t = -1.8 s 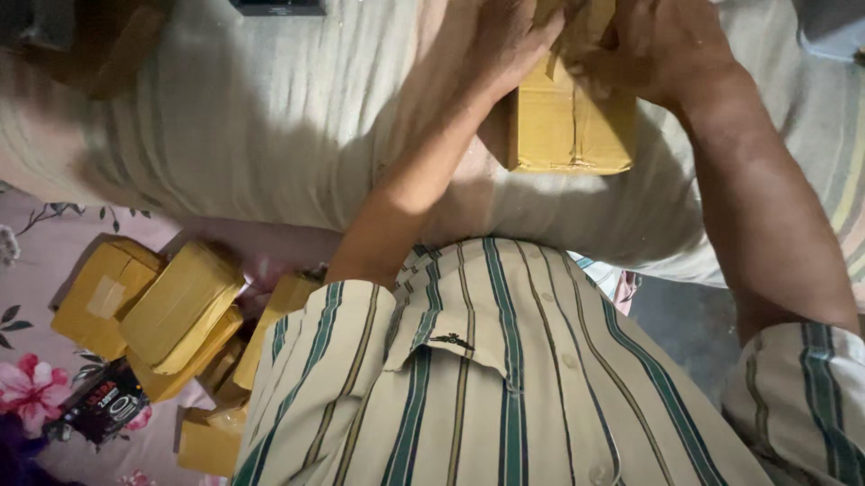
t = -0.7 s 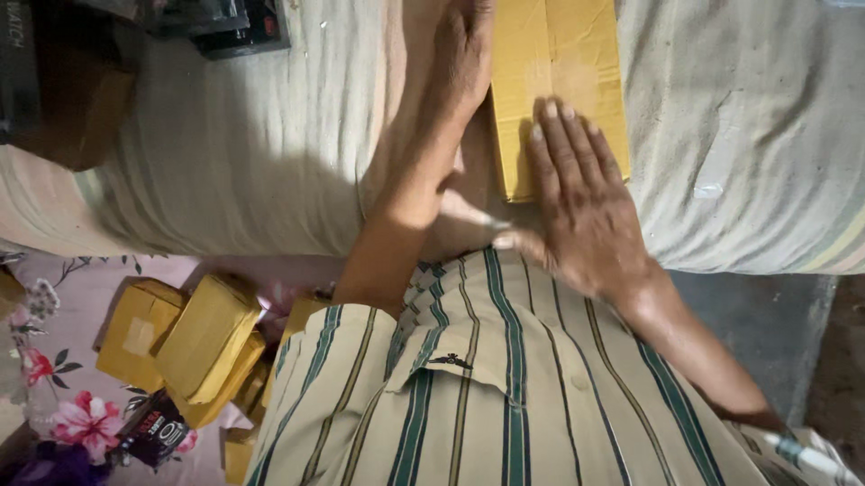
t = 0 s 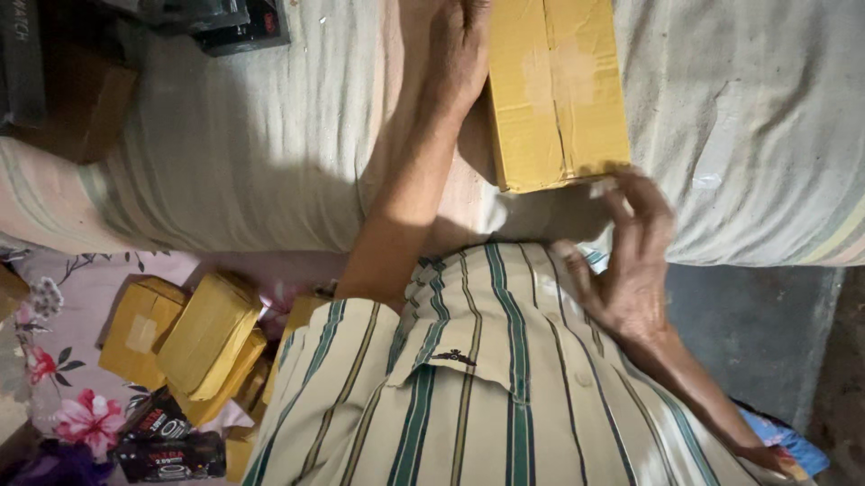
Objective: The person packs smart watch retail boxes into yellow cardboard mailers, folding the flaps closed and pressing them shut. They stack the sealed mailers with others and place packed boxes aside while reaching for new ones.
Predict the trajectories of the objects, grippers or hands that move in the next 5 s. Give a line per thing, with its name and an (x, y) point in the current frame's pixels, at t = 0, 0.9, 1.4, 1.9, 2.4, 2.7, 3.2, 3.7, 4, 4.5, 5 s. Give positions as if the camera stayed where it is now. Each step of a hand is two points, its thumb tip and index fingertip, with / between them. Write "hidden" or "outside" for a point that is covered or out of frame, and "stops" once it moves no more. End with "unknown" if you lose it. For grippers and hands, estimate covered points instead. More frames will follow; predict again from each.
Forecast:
yellow cardboard mailer: (557, 78) (568, 94) (557, 95) (549, 98) (555, 98) (557, 85) (565, 71) (555, 72) (560, 80) (557, 85) (566, 78)
left hand: outside (536, 51)/outside (502, 23)/(496, 19) (491, 20)/(481, 19) (518, 167)/(511, 101) (484, 166)/(455, 96) (502, 132)/(488, 70) (509, 8)/outside (535, 8)/outside (540, 11)/(528, 4) (529, 164)/(541, 51)
right hand: (548, 243)/(603, 173) (565, 74)/(604, 4) (583, 51)/(608, 29) (593, 43)/(625, 27) (537, 160)/(545, 90) (583, 156)/(597, 88) (606, 143)/(628, 75) (608, 21)/(629, 7) (560, 24)/(577, 6) (570, 32)/(595, 3) (526, 156)/(557, 46)

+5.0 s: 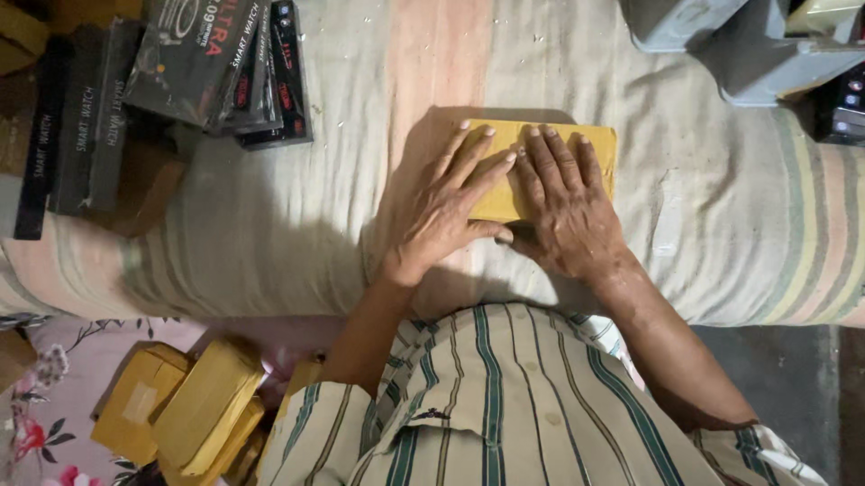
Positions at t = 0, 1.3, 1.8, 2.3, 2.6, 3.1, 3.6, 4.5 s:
yellow cardboard mailer: (532, 173) (511, 142) outside hidden hidden hidden hidden hidden
yellow cardboard mailer: hidden hidden outside outside outside (569, 111) (562, 161) (577, 200)
left hand: (507, 240)/(511, 153) (383, 171)/(411, 137) (437, 137)/(439, 119) outside outside (476, 131)/(475, 82) (471, 167)/(484, 144) (518, 214)/(508, 132)
right hand: (504, 234)/(523, 150) (579, 165)/(570, 136) (311, 409)/(279, 389) (537, 222)/(546, 204) (533, 217)/(538, 196) (630, 218)/(637, 199) (701, 142)/(667, 135) (572, 240)/(590, 213)

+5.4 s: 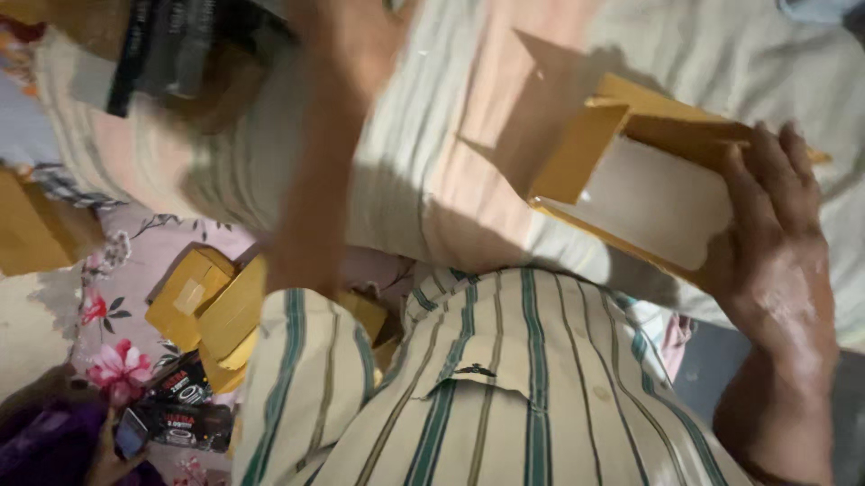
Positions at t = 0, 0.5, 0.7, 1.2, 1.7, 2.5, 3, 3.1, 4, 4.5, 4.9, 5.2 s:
yellow cardboard mailer: (655, 189) (660, 193) (657, 199) (647, 198) (637, 204) (649, 190) (630, 183) (620, 184) (594, 190) (586, 177) (608, 165) (601, 160)
black smart watch retail box: hidden hidden (629, 79) (762, 195) (765, 214) (675, 190) (639, 191) (627, 194) (630, 205) (598, 184) (629, 142) (627, 134)
right hand: (737, 234)/(733, 154) (738, 234)/(737, 165) (739, 235)/(738, 167) (709, 227)/(738, 168) (726, 249)/(740, 218) (748, 235)/(778, 181) (739, 237)/(734, 203) (731, 243)/(730, 197) (671, 281)/(708, 205) (622, 240)/(648, 223) (680, 193)/(810, 140) (691, 174)/(716, 126)

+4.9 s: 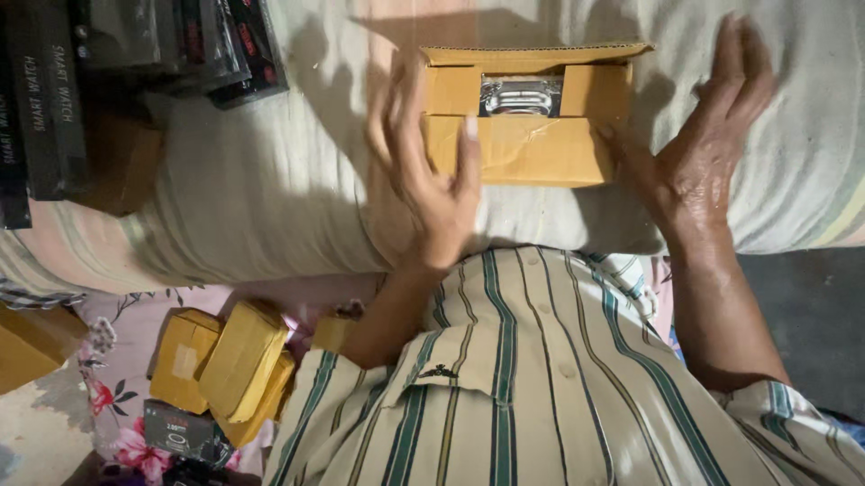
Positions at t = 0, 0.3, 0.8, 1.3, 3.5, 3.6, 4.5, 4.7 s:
yellow cardboard mailer: (527, 119) (523, 115) (572, 56) (574, 58) (561, 78) stops
black smart watch retail box: (520, 96) (522, 86) (584, 43) hidden hidden hidden hidden hidden
left hand: (470, 122)/(427, 75) (533, 181)/(504, 123) (547, 44)/outside outside outside outside outside (605, 7)/(581, 14)
right hand: (604, 128)/(709, 38) (600, 108)/(617, 49) (621, 151)/(631, 81) (614, 151)/(666, 71) outside outside outside outside/(770, 1)

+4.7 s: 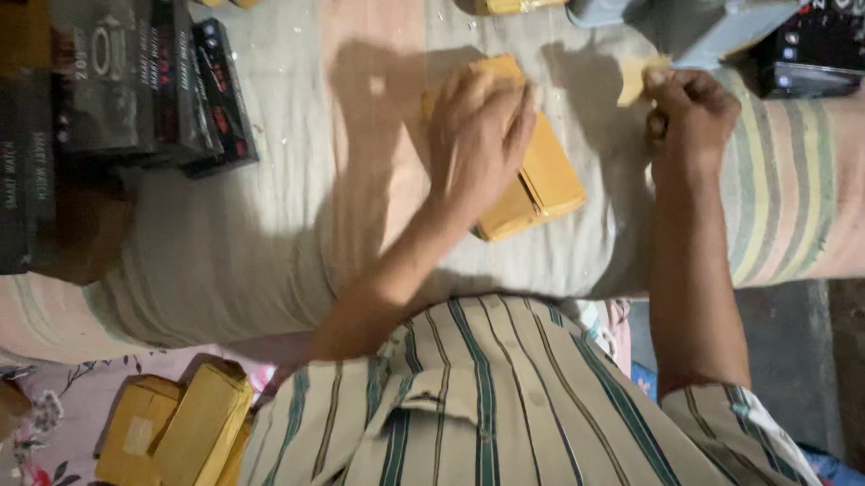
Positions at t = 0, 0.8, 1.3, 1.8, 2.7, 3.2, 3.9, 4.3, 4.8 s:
yellow cardboard mailer: (504, 149) (496, 141) (497, 141) (496, 142) (500, 143) (500, 142) (492, 155) (501, 149) (517, 161)
piece of brown tape: (639, 77) (511, 134) (526, 95) (509, 112) (501, 135) (490, 142) (479, 152) (492, 145) hidden
left hand: (531, 100)/(514, 104) (523, 206)/(503, 175) (535, 225)/(491, 159) (515, 220)/(491, 178) (514, 223)/(479, 165) (518, 224)/(485, 172) (438, 204)/(409, 164) (412, 102)/(410, 91) (496, 167)/(474, 120)
right hand: (651, 79)/(663, 92) (521, 110)/(517, 96) (550, 87)/(548, 71) (522, 96)/(510, 79) (494, 140)/(513, 124) (554, 124)/(572, 63) (456, 285)/(483, 187) (530, 257)/(546, 212) (423, 195)/(437, 129)

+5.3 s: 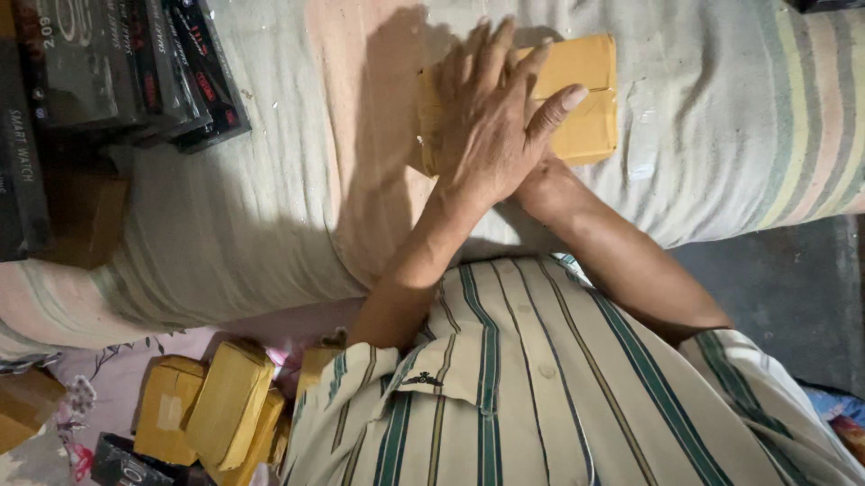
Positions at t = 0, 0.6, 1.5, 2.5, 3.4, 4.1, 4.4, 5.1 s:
yellow cardboard mailer: (520, 105) (521, 110) (518, 113) (520, 117) (520, 99) (508, 107) (502, 110) (511, 111)
left hand: (561, 97)/(527, 44) (497, 64)/(473, 27) (490, 59)/(481, 58) (487, 191)/(457, 100) (482, 163)/(442, 89) (481, 119)/(475, 67) (420, 120)/(393, 72) (471, 67)/(467, 63)
right hand: (469, 135)/(480, 68) (521, 73)/(541, 15) (512, 63)/(532, 65) (509, 148)/(526, 81) (550, 167)/(592, 89) (493, 107)/(507, 53) (561, 88)/(589, 23) (491, 76)/(506, 71)

